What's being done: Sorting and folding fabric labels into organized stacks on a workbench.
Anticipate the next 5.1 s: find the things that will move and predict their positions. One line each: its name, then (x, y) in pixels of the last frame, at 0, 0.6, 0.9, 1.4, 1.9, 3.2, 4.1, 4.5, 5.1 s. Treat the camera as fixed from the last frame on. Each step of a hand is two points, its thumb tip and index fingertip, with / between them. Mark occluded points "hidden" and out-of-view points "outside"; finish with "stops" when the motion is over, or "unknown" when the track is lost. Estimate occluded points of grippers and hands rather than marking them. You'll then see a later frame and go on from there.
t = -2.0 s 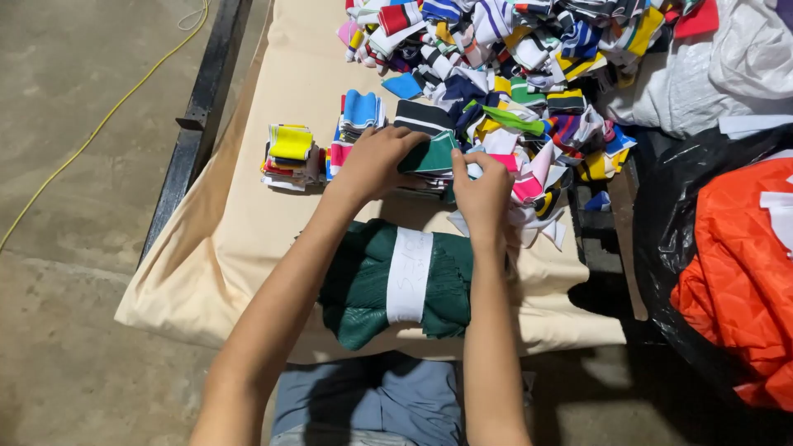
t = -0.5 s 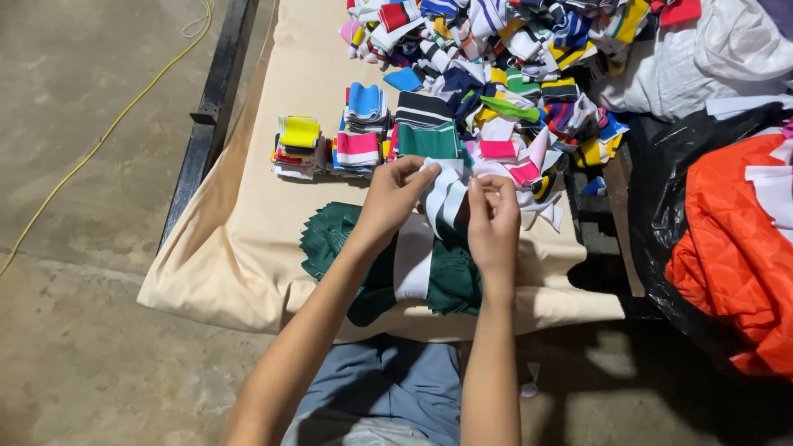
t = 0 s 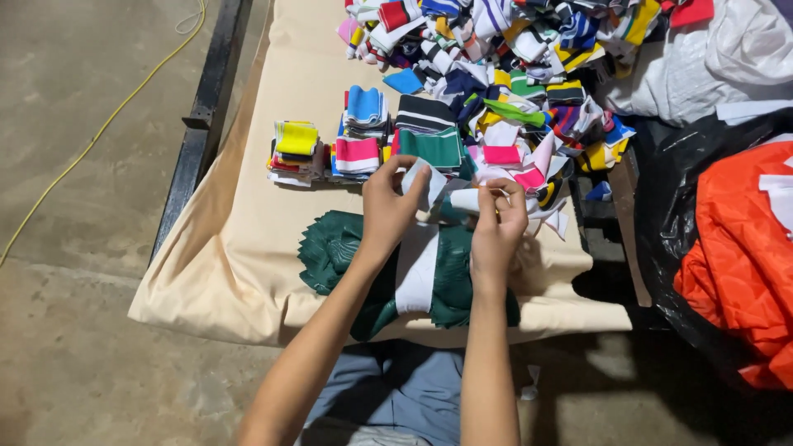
left hand: (428, 167)/(424, 162) (437, 189)/(421, 157) (426, 179)/(435, 174) (438, 183)/(425, 150) (426, 190)/(405, 148) (442, 183)/(452, 174) (431, 178)/(446, 200) (448, 184)/(459, 174) (438, 178)/(453, 168)
right hand: (484, 187)/(490, 183) (471, 180)/(498, 166) (485, 178)/(500, 175) (470, 195)/(482, 176) (457, 188)/(472, 185) (451, 195)/(453, 179) (456, 184)/(463, 185) (456, 183)/(463, 186) (450, 188)/(465, 179)

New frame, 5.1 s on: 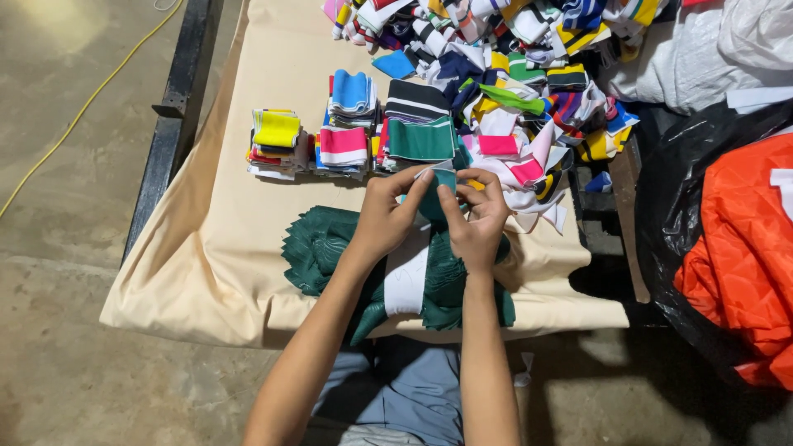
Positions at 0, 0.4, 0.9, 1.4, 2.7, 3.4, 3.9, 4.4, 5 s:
teal fabric strip with white backing: (437, 192) (428, 158) (378, 161) (379, 174) (438, 197) (447, 202) (447, 200) (424, 177) (378, 171)
left hand: (428, 175)/(444, 164) (386, 97)/(421, 103) (235, 90)/(270, 84) (214, 122)/(246, 120) (435, 198)/(444, 179) (446, 209)/(456, 187) (445, 207)/(461, 185) (391, 125)/(430, 125) (293, 133)/(323, 112)
right hand: (441, 185)/(457, 175) (438, 203)/(451, 202) (512, 196)/(502, 225) (513, 197)/(526, 197) (447, 192)/(457, 177) (456, 194)/(469, 188) (456, 206)/(471, 187) (443, 211)/(447, 225) (436, 201)/(439, 207)

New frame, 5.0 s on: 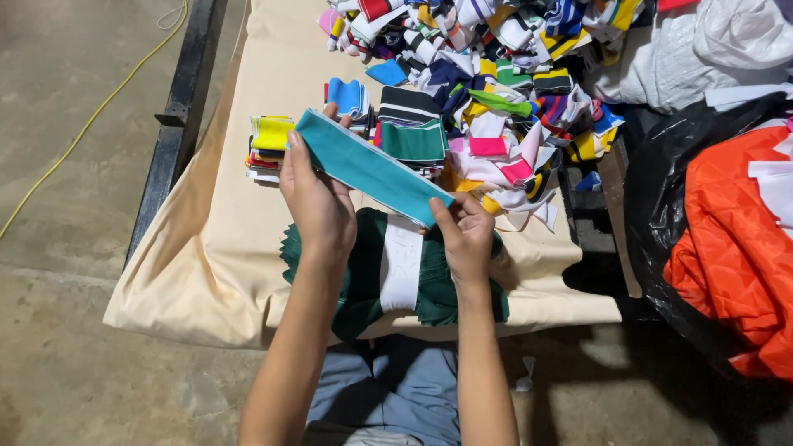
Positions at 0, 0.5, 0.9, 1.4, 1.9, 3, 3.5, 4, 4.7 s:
teal fabric strip with white backing: (372, 170) (440, 196) (445, 195) (436, 192) (432, 197) (414, 192) (414, 189) (377, 185) (336, 140)
left hand: (291, 134)/(318, 115) (438, 197)/(446, 167) (444, 209)/(456, 178) (431, 202)/(454, 184) (395, 177)/(406, 221) (397, 181)/(385, 161) (398, 176)/(382, 161) (360, 170)/(346, 155) (322, 140)/(320, 126)
right hand: (428, 198)/(431, 204) (443, 195)/(440, 200) (454, 198)/(445, 204) (453, 188)/(446, 200) (453, 193)/(443, 192) (433, 191)/(434, 192) (434, 186)/(436, 189) (399, 188)/(410, 179) (358, 135)/(368, 128)

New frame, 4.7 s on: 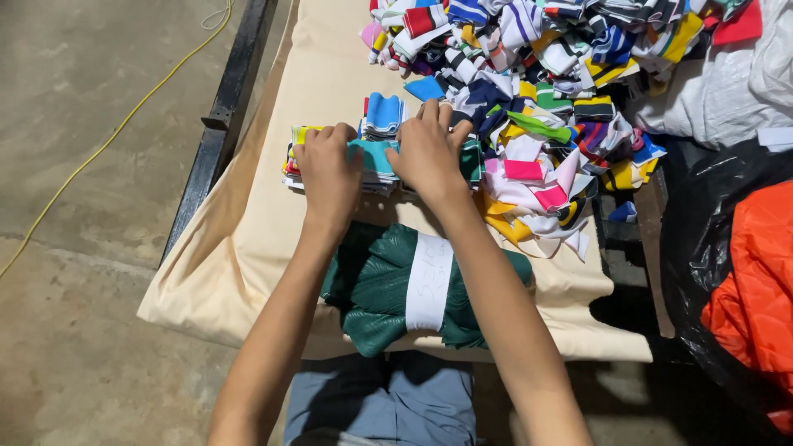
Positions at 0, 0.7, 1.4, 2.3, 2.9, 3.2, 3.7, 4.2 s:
light pink and white fabric strip: hidden hidden hidden (497, 170) (493, 172) (512, 165) (533, 163) (546, 161)
golden yellow fabric strip: (504, 219) (504, 219) (504, 219) (504, 219) (504, 219) (504, 219) (504, 219) (544, 168)
left hand: (357, 152)/(356, 139) (350, 165)/(350, 152) (363, 176)/(373, 169) (420, 171)/(412, 154) (494, 213)/(489, 227) (494, 207)/(485, 230) (500, 210)/(495, 213) (491, 200)/(481, 224)
right hand: (393, 150)/(402, 143) (394, 163)/(399, 165) (506, 156)/(501, 164) (508, 174)/(507, 168) (495, 189)/(499, 175) (504, 183)/(509, 170) (518, 186)/(552, 160) (516, 181)/(520, 170)

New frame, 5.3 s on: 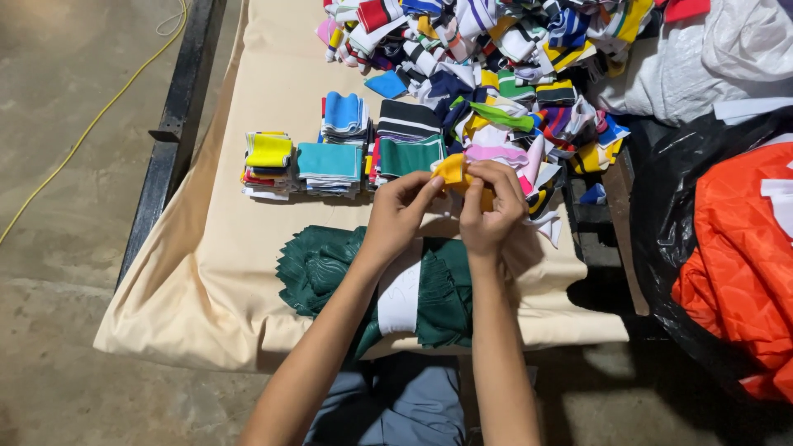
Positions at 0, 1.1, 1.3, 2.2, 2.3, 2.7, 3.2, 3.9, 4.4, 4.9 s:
golden yellow fabric strip: (456, 173) (466, 188) (454, 186) (449, 237) (450, 234) (457, 198) (479, 174) (463, 227) stops
blue strip with yellow and red stripes: hidden hidden hidden hidden hidden hidden hidden (483, 154) (449, 138) (459, 191)
left hand: (443, 180)/(454, 183) (459, 202)/(464, 164) (448, 192)/(450, 158) (459, 229)/(465, 231) (465, 228)/(472, 222) (462, 224)/(456, 219) (479, 229)/(468, 202) (469, 154)/(473, 148) (428, 144)/(439, 138) (423, 176)/(447, 153)
right hand: (479, 177)/(467, 170) (486, 164)/(476, 171) (498, 161)/(495, 166) (459, 166)/(449, 180) (459, 167)/(459, 167) (472, 175)/(476, 147) (493, 166)/(508, 141) (490, 161)/(498, 146) (496, 156)/(497, 139) (474, 152)/(479, 144)

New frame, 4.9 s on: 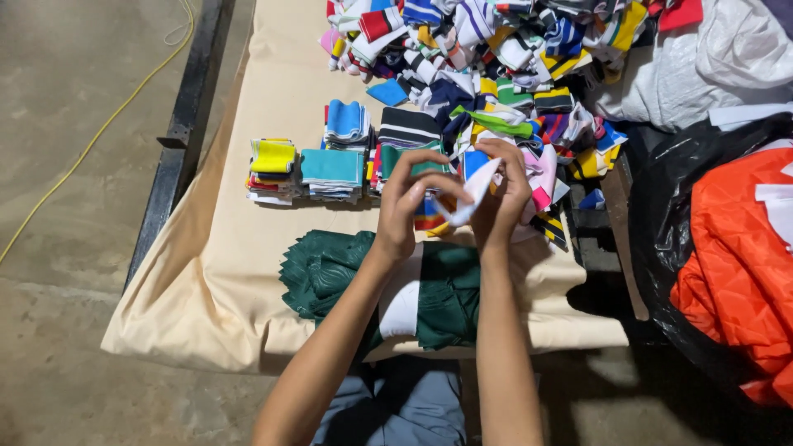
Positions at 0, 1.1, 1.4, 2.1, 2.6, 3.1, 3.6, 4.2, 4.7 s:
blue strip with yellow and red stripes: (456, 196) (435, 172) (483, 164) (434, 218) (427, 197) (429, 205) (469, 219) (467, 214) (449, 214)
left hand: (421, 182)/(444, 159) (431, 209)/(436, 214) (430, 227)/(420, 179) (393, 213)/(435, 174) (407, 221)/(441, 182) (435, 193)/(453, 183) (451, 218)/(460, 212) (431, 206)/(452, 196) (441, 221)/(458, 198)
right hand: (471, 158)/(476, 150) (513, 107)/(467, 92) (539, 100)/(537, 59) (421, 173)/(409, 152) (406, 227)/(409, 215) (419, 210)/(421, 208) (471, 182)/(475, 186) (456, 198)/(471, 149) (436, 200)/(441, 155)

